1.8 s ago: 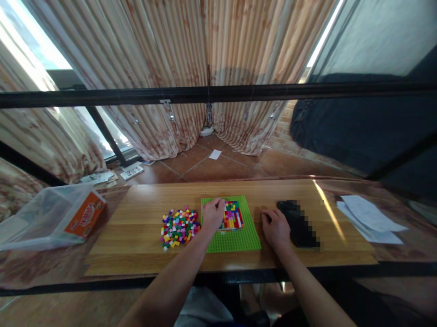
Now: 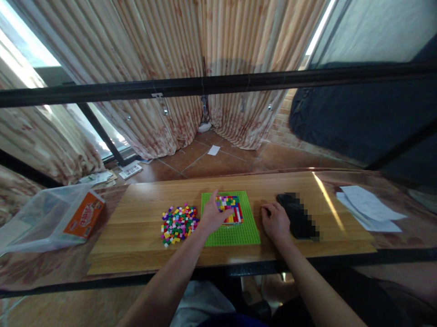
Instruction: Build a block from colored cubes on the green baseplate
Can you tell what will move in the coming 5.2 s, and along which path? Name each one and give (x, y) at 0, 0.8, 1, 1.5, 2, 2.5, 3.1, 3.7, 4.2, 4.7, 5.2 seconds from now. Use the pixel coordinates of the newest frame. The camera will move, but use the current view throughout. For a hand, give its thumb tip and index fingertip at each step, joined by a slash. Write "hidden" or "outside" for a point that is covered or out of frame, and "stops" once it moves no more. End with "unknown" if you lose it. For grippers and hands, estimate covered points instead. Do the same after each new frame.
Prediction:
small toy cube: hidden hidden hidden hidden hidden hidden hidden (212, 215) (230, 202) stops
left hand: (231, 212)/(219, 191) (220, 213)/(221, 195) (221, 213)/(222, 195) (222, 212)/(224, 197) (193, 216)/(194, 204) (168, 238)/(172, 232) (183, 228)/(186, 227) (212, 216)/(214, 217) (229, 205)/(231, 205) stops

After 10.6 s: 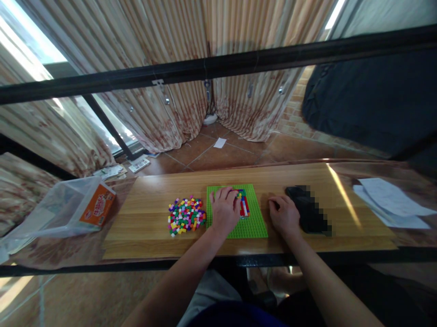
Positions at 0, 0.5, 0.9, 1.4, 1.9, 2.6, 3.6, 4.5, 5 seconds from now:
left hand: (239, 199)/(239, 194) (240, 202)/(239, 194) (239, 202)/(239, 193) (238, 203)/(240, 191) (239, 202)/(240, 191) (239, 201)/(239, 191) (239, 201)/(240, 192) (248, 204)/(244, 192) (247, 203)/(248, 191)

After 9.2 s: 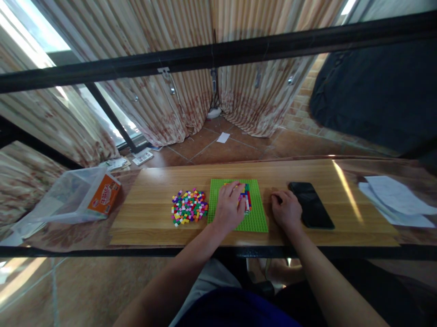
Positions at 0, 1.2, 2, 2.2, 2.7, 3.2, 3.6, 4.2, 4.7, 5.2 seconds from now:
small toy cube: hidden hidden hidden (211, 202) (236, 186) stops
left hand: (242, 198)/(244, 186) (199, 222)/(200, 219) (202, 214)/(204, 213) (211, 206)/(213, 207) (235, 191)/(236, 191) (237, 188)/(238, 188) (235, 189)/(238, 186) (236, 189)/(238, 191) (237, 189)/(238, 193) (220, 196)/(224, 196)

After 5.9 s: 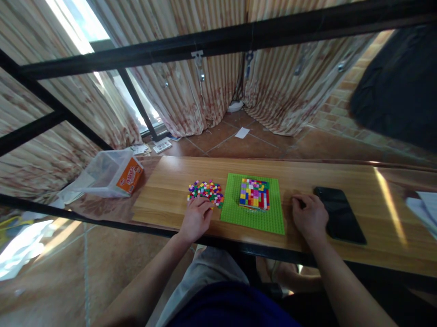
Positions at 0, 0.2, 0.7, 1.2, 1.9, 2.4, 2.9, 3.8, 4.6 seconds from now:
left hand: (211, 209)/(216, 208) (218, 208)/(222, 207) (222, 203)/(225, 203) (246, 187)/(250, 188) (251, 186)/(253, 179) (248, 187)/(252, 184) (250, 188)/(255, 186) stops

